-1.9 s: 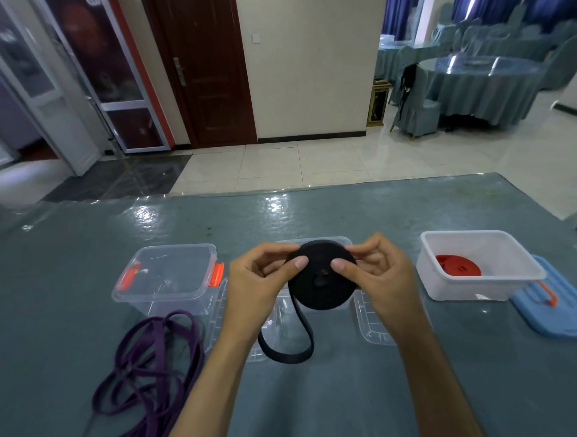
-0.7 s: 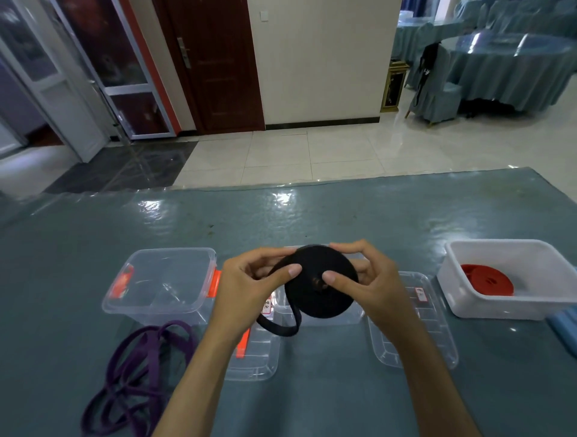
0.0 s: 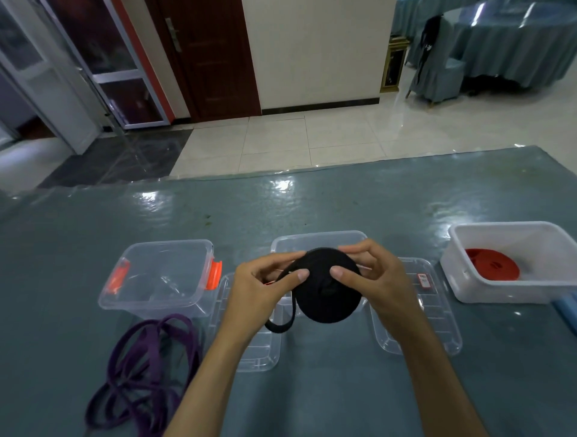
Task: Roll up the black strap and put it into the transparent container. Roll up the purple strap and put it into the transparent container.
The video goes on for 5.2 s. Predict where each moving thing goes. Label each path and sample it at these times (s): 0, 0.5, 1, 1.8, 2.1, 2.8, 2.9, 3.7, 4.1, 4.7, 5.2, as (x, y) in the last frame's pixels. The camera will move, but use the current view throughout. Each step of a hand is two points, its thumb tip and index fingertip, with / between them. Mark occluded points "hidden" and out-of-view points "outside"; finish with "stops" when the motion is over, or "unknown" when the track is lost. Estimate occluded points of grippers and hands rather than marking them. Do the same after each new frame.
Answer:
black strap: (326, 286) (328, 293) (325, 283) (324, 269) (321, 278) stops
purple strap: (149, 368) (149, 368) (149, 368) (149, 368) (149, 368) (149, 368) (149, 368) (149, 368) (158, 393) (141, 375) (112, 374)
left hand: (306, 271)/(304, 250) (306, 281)/(295, 264) (298, 283)/(283, 277) (309, 261)/(304, 254) (309, 267)/(307, 261) (303, 269)/(304, 264) (296, 280)/(298, 277) (112, 409)/(116, 408) outside outside (63, 405)/(50, 360)
right hand: (332, 268)/(341, 253) (334, 277)/(339, 255) (335, 273)/(349, 265) (333, 276)/(341, 267) (325, 284)/(333, 281) (331, 281)/(328, 273) (324, 293)/(321, 286) (165, 414)/(170, 408) outside (111, 370)/(108, 367) (54, 369)/(48, 354)

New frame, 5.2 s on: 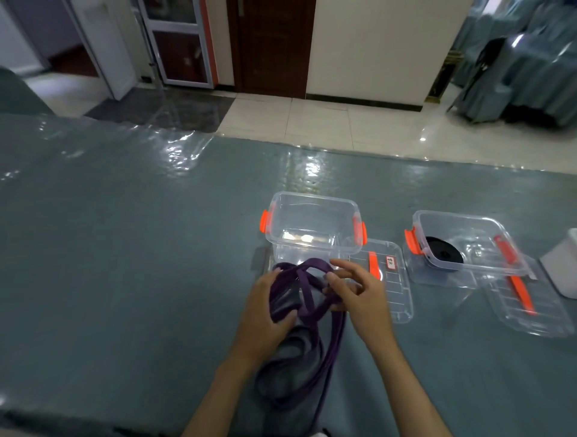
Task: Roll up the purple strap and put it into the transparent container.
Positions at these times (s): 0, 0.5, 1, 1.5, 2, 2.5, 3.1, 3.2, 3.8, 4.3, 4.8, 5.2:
purple strap: (305, 297) (314, 284) (316, 278) (320, 241) (318, 207) (318, 213) (310, 213) (317, 217) (319, 207) (328, 205) (323, 153) (328, 139)
left hand: (297, 311)/(282, 272) (309, 277)/(314, 244) (315, 277)/(313, 248) (329, 235)/(321, 215) (330, 190)/(310, 170) (328, 205)/(317, 192) (325, 206)/(313, 183) (330, 203)/(322, 184) (320, 198)/(310, 189) (325, 198)/(316, 184) (320, 145)/(305, 121) (318, 121)/(315, 108)
right hand: (328, 275)/(330, 260) (318, 260)/(317, 250) (325, 251)/(334, 243) (335, 207)/(340, 205) (341, 189)/(330, 196) (339, 188)/(340, 187) (334, 195)/(328, 195) (341, 192)/(331, 183) (334, 198)/(339, 195) (342, 199)/(349, 183) (339, 143)/(346, 133) (345, 126)/(352, 115)

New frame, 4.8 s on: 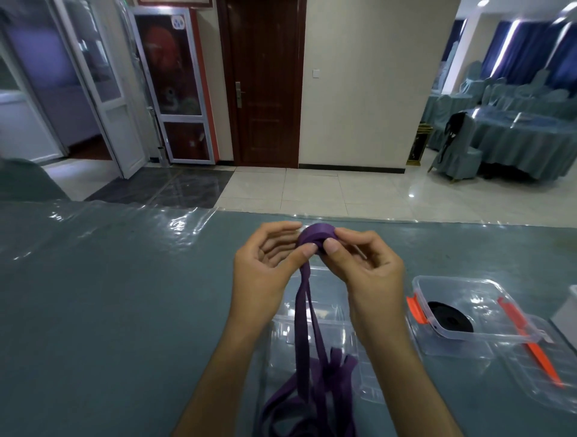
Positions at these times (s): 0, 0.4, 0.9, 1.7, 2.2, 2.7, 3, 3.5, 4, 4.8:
purple strap: (317, 239) (321, 226) (327, 173) (320, 185) (311, 282) (313, 309) (315, 296) (311, 303) (320, 294) (314, 296)
left hand: (313, 245)/(299, 225) (310, 226)/(306, 215) (317, 170)/(311, 153) (312, 175)/(315, 165) (307, 279)/(307, 265) (312, 311)/(307, 291) (309, 298)/(308, 287) (315, 310)/(310, 285) (317, 309)/(311, 276) (313, 296)/(309, 278)
right hand: (330, 244)/(335, 233) (334, 230)/(339, 219) (338, 180)/(343, 176) (330, 189)/(335, 197) (315, 287)/(323, 285) (323, 306)/(328, 306) (324, 291)/(323, 283) (320, 301)/(323, 287) (326, 294)/(331, 285) (325, 290)/(324, 284)

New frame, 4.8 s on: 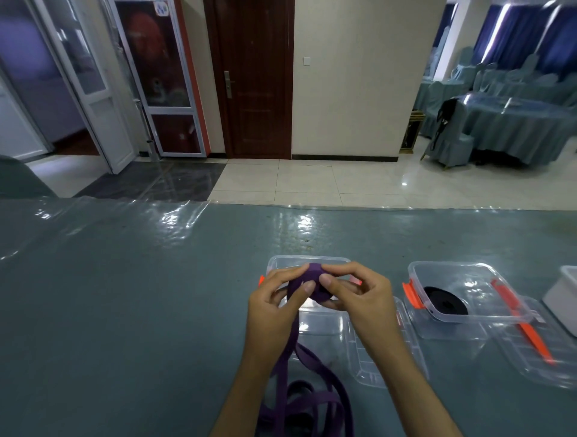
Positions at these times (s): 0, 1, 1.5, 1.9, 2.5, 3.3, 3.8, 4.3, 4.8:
purple strap: (312, 284) (321, 288) (315, 284) (322, 288) (311, 286) (317, 300) (320, 302) (317, 305) (314, 252)
left hand: (311, 284)/(306, 266) (312, 293)/(303, 276) (306, 291)/(299, 275) (309, 293)/(304, 271) (307, 290)/(294, 270) (309, 296)/(297, 283) (307, 300)/(305, 280) (309, 291)/(300, 280) (311, 237)/(302, 211)
right hand: (323, 278)/(322, 271) (328, 276)/(335, 270) (320, 280)/(325, 271) (326, 284)/(332, 271) (318, 278)/(332, 277) (323, 294)/(336, 289) (324, 292)/(327, 272) (319, 291)/(316, 280) (324, 251)/(340, 243)

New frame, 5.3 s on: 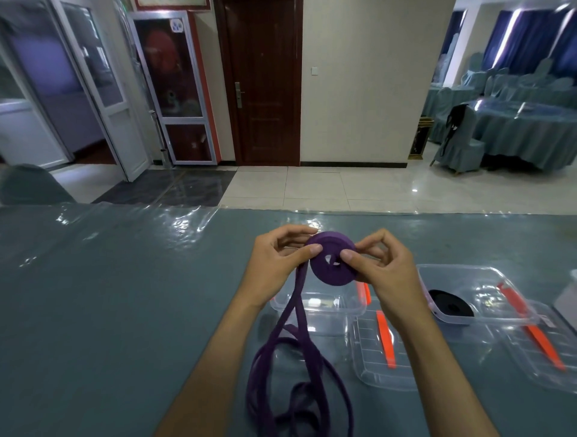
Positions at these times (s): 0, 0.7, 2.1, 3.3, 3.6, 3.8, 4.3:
purple strap: (332, 259) (316, 264) (322, 264) (325, 273) (325, 273) (317, 283) (318, 284)
left hand: (320, 245)/(316, 228) (303, 252)/(296, 244) (307, 258)/(295, 241) (307, 275)/(302, 256) (307, 273)/(301, 257) (300, 272)/(290, 261) (298, 275)/(296, 264)
right hand: (343, 252)/(355, 245) (326, 254)/(337, 249) (332, 258)/(349, 250) (337, 261)/(347, 253) (341, 257)/(350, 249) (330, 272)/(347, 269) (329, 270)/(337, 254)

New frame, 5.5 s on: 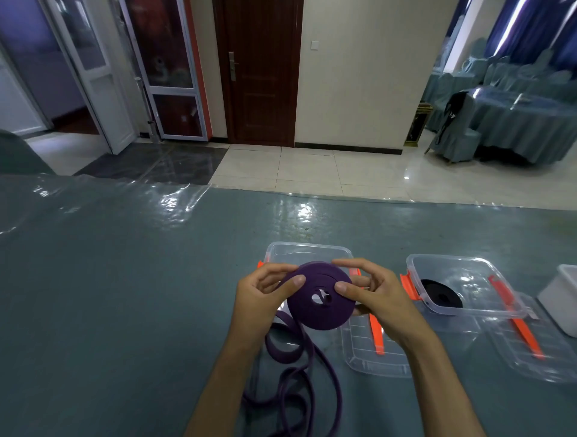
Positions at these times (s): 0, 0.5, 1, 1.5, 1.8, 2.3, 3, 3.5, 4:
purple strap: (321, 296) (315, 314) (316, 313) (320, 311) (321, 298) (316, 279) (312, 272) (307, 287) (306, 287)
left hand: (304, 276)/(296, 266) (311, 285)/(300, 276) (305, 280)/(297, 273) (303, 296)/(294, 279) (297, 293)/(291, 278) (298, 278)/(286, 268) (302, 267)/(294, 263) (298, 283)/(294, 284) (295, 280)/(289, 285)
right hand: (335, 282)/(334, 258) (329, 298)/(323, 271) (328, 300)/(341, 287) (321, 302)/(331, 275) (322, 290)/(331, 262) (321, 274)/(336, 260) (327, 272)/(328, 269) (315, 287)/(319, 289) (314, 287)/(314, 289)

